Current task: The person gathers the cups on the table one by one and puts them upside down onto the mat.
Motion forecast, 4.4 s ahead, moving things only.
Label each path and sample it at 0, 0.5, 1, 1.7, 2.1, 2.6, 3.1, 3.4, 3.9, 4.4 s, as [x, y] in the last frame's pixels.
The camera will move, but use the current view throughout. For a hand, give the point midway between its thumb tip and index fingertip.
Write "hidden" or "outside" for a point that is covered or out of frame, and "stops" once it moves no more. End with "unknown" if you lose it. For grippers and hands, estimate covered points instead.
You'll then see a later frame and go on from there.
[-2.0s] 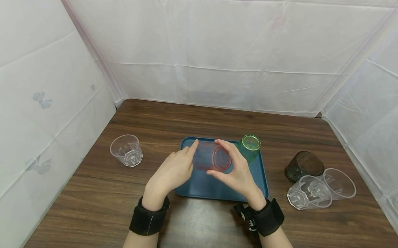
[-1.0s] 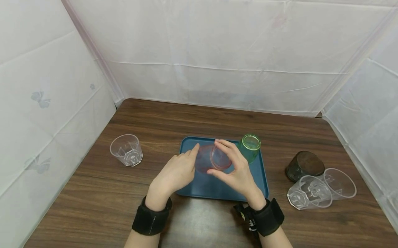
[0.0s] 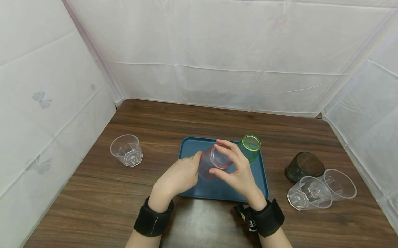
left hand: [195, 161] [195, 157] [184, 148] [159, 142] [147, 146] [140, 146] [141, 150] [140, 151] [140, 154] [141, 156]
right hand: [207, 160] [207, 161] [208, 159] [209, 158] [210, 158] [211, 156] [213, 154] stops

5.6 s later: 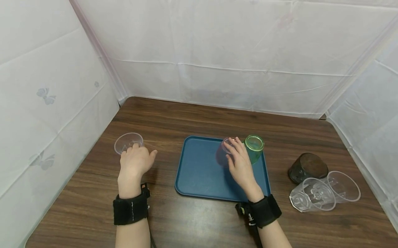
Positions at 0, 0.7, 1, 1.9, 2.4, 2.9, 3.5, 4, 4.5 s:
clear faceted cup: [131, 149] [131, 148] [132, 149] [135, 149] [137, 149] [144, 147] [159, 142] [170, 143] [185, 145]
left hand: [145, 155] [145, 155] [143, 156] [139, 156] [144, 151] [146, 149] [156, 146] [167, 146] [178, 150]
right hand: [221, 150] [224, 149] [222, 149] [221, 149] [221, 149] [220, 149] [215, 150] [212, 150] [206, 154]

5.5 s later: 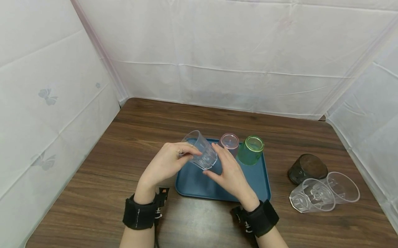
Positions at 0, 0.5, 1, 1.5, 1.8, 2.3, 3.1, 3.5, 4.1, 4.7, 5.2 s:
left hand: [192, 156] [194, 157] [191, 158] [186, 156] [183, 156] [182, 155] [183, 157] [184, 158] [186, 157] [176, 161] [175, 173]
right hand: [203, 159] [203, 159] [203, 159] [204, 158] [204, 158] [205, 157] [206, 155] [208, 154] [206, 147] [202, 141] [198, 143]

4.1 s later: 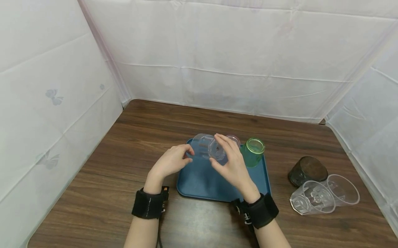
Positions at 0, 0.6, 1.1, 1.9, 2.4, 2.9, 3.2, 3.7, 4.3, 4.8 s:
left hand: [188, 158] [178, 162] [176, 174] [174, 176] [173, 176] [173, 175] [173, 175] [177, 170] [190, 148] [201, 149]
right hand: [208, 148] [204, 142] [200, 144] [196, 141] [196, 141] [197, 140] [200, 141] [227, 145] [254, 157] [277, 166]

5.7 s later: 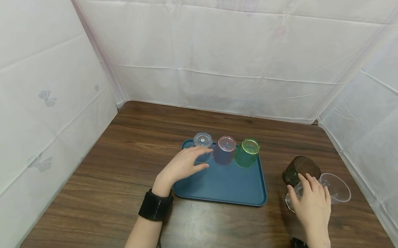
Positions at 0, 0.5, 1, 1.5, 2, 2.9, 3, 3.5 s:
clear faceted cup: [307, 196] [306, 196] [304, 200] [298, 203] [280, 191] [237, 167] [235, 166] [232, 161]
left hand: [206, 159] [205, 160] [207, 162] [207, 160] [208, 157] [218, 157] [219, 158] [221, 157]
right hand: [290, 182] [291, 186] [289, 187] [290, 186] [279, 175] [243, 153] [242, 152] [241, 148]

